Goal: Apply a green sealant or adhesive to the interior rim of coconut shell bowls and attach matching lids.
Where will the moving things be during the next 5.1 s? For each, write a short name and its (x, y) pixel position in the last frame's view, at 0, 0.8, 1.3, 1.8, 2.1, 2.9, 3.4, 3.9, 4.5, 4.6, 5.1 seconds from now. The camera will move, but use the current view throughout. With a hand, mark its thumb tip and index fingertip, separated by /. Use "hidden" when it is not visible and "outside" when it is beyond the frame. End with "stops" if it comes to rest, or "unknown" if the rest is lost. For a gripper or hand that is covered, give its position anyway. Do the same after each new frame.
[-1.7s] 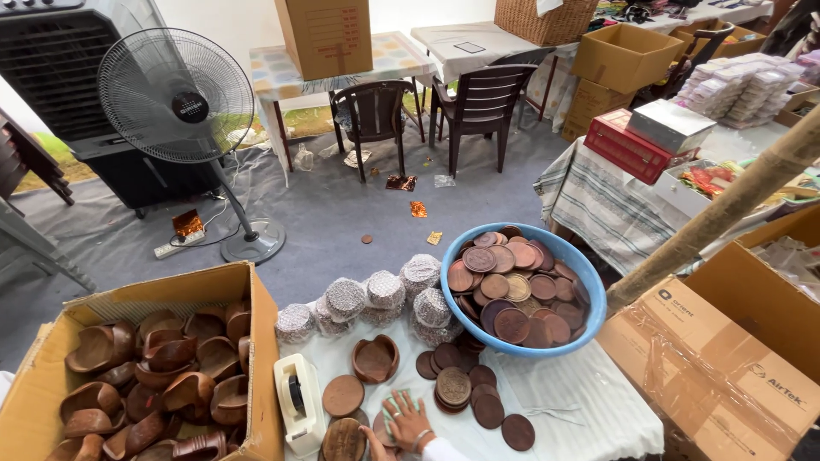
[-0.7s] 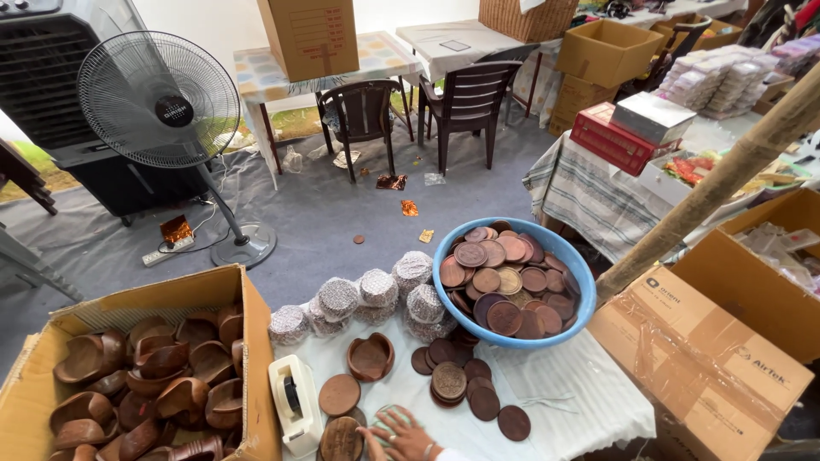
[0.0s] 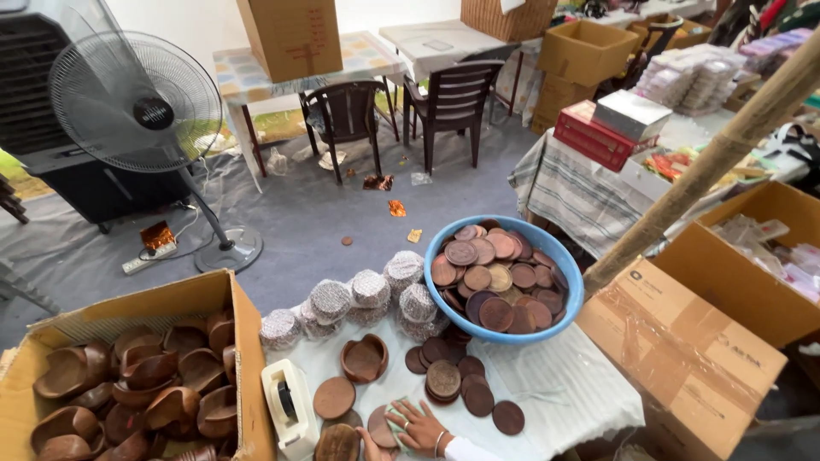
round brown wooden lid: (384, 426) hidden hidden (385, 431) (398, 420) (376, 411) (380, 411) (372, 411) (369, 402) (362, 401) (361, 380)
small green cloth: (396, 421) (380, 411) (393, 401) (394, 419) (382, 422) (368, 391) (370, 388) (366, 387) (381, 394) (376, 400) (374, 367)
right hand: (395, 435)/(383, 412) (377, 428)/(371, 405) (389, 410)/(380, 390) (395, 434)/(381, 412) (376, 449)/(363, 429) (364, 423)/(350, 402) (366, 388)/(369, 385) (365, 400)/(355, 385) (381, 389)/(377, 378) (377, 397)/(377, 376) (371, 356)/(362, 348)

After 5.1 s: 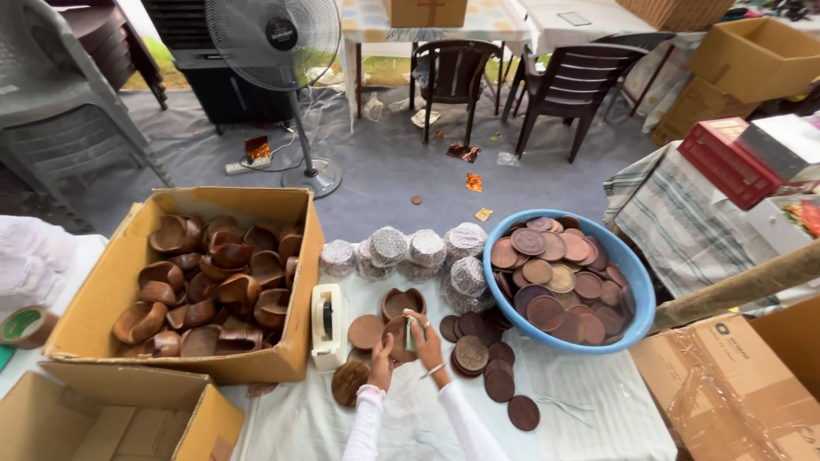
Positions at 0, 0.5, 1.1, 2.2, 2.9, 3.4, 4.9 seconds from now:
round brown wooden lid: (397, 339) (400, 308) (416, 347) (408, 368) (401, 370) (411, 373) (396, 365)
small green cloth: (413, 332) (414, 297) (423, 325) (417, 361) (409, 359) (419, 365) (413, 358)
left hand: (386, 331)/(394, 323) (390, 297)/(397, 292) (416, 329)/(410, 318) (407, 341)/(411, 337) (398, 343)/(401, 339) (406, 349)/(415, 357) (380, 342)/(395, 345)
right hand: (413, 321)/(407, 311) (413, 291)/(405, 286) (427, 315)/(420, 309) (407, 346)/(402, 342) (400, 346)/(394, 338) (410, 357)/(402, 351) (407, 354)/(404, 338)

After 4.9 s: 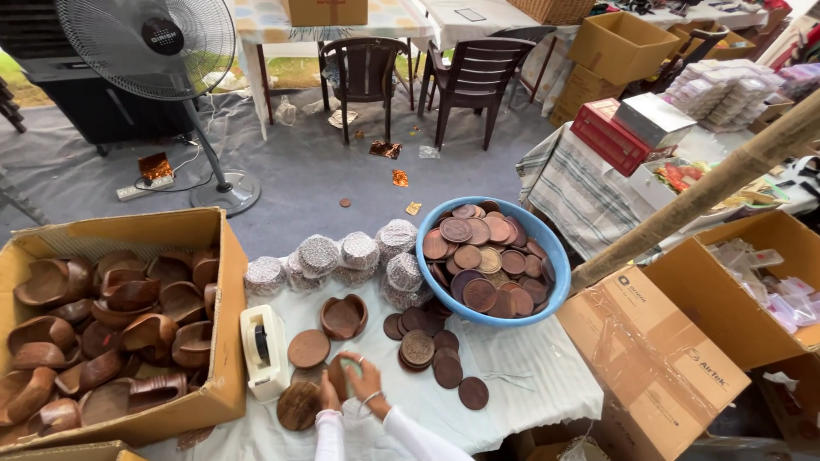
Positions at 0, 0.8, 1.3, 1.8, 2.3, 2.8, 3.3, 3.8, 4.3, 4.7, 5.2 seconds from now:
round brown wooden lid: (340, 378) (346, 378) (341, 384) (351, 390) (352, 392) (347, 377) (340, 386) (352, 390) (346, 396) (337, 385) (351, 403)
small green cloth: (355, 369) (361, 369) (347, 370) (365, 379) (366, 378) (360, 380) (351, 394) (359, 384) (353, 385) (351, 389) (370, 388)
left hand: (319, 359)/(336, 358) (333, 356)/(343, 357) (327, 359)/(337, 365) (342, 358)/(351, 360) (347, 361)/(355, 365) (331, 357)/(337, 361) (316, 369)/(322, 373) (340, 362)/(344, 375) (340, 364)/(348, 366) (315, 372)/(325, 378) (343, 366)/(354, 374)
right hand: (348, 366)/(343, 350) (355, 366)/(349, 357) (338, 366)/(329, 363) (353, 368)/(346, 372) (350, 365)/(346, 371) (360, 369)/(357, 356) (349, 385)/(346, 368) (353, 374)/(343, 368) (351, 372)/(341, 366) (349, 379)/(340, 364) (351, 376)/(349, 383)

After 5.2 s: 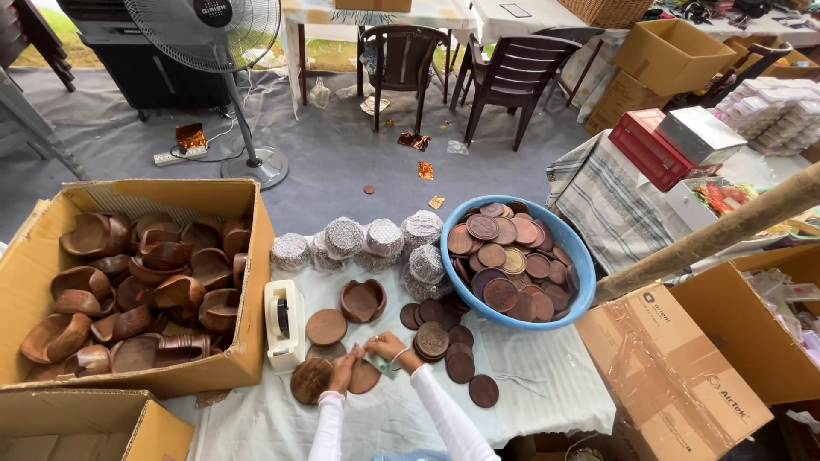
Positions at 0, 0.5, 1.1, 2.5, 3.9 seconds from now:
round brown wooden lid: (363, 375) (351, 359) (352, 357) (365, 358) (363, 347)
small green cloth: (382, 364) (363, 351) (362, 349) (370, 344) (372, 345)
left hand: (359, 339)/(368, 349) (338, 333)/(348, 340) (339, 336)/(345, 344) (356, 334)/(361, 352) (357, 336)/(371, 341)
right hand: (365, 350)/(363, 356) (361, 341)/(356, 329) (362, 339)/(355, 326) (364, 331)/(353, 334) (378, 330)/(369, 323)

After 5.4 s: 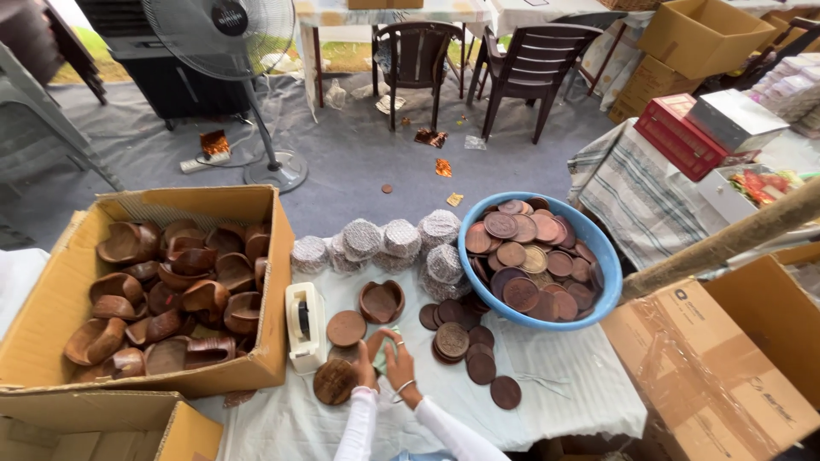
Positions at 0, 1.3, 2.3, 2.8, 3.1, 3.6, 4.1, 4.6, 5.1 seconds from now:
round brown wooden lid: (373, 348) (383, 361) (387, 368) (387, 354) (388, 368) (386, 358) (391, 370) (378, 351) (396, 374)
small green cloth: (383, 356) (388, 350) (397, 359) (394, 352) (392, 352) (387, 345) (392, 355) (385, 341) (404, 363)
left hand: (360, 337)/(373, 342) (369, 338)/(376, 344) (377, 334)/(389, 350) (366, 340)/(385, 345) (374, 342)/(389, 351) (363, 338)/(380, 351) (379, 339)/(381, 360) (357, 333)/(371, 358) (389, 351)/(399, 356)
right hand: (387, 343)/(384, 328) (388, 338)/(379, 329) (396, 340)/(388, 332) (397, 338)/(394, 324) (391, 340)/(382, 332) (387, 336)/(376, 325) (391, 336)/(384, 332) (387, 334)/(379, 325) (393, 354)/(387, 356)

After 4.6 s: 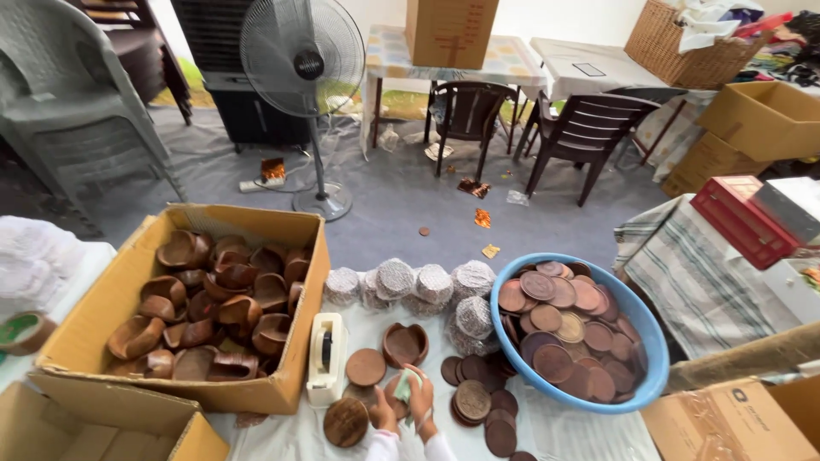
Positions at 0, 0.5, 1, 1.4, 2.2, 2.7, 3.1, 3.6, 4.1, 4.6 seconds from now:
round brown wooden lid: (396, 396) (412, 424) (403, 399) (400, 410) (396, 385) (398, 390) (397, 397) (403, 418) stops
small green cloth: (405, 385) (421, 413) (410, 397) (404, 396) (396, 392) (387, 403) (393, 393) (410, 427) (413, 416) (413, 416)
left hand: (378, 372)/(388, 401) (407, 397)/(417, 404) (392, 384)/(403, 400) (386, 381)/(397, 390) (374, 376)/(405, 366) (378, 378)/(413, 367) (385, 382)/(414, 368) (379, 393)/(415, 396) (380, 399)/(407, 402) (382, 404)/(406, 404)
right hand: (408, 379)/(401, 368) (410, 401)/(404, 402) (414, 389)/(415, 374) (400, 385)/(389, 379) (401, 390)/(403, 370) (394, 404)/(387, 387) (391, 406)/(386, 385) (414, 424)/(409, 405) (417, 416)/(409, 396) (416, 415)/(411, 401)

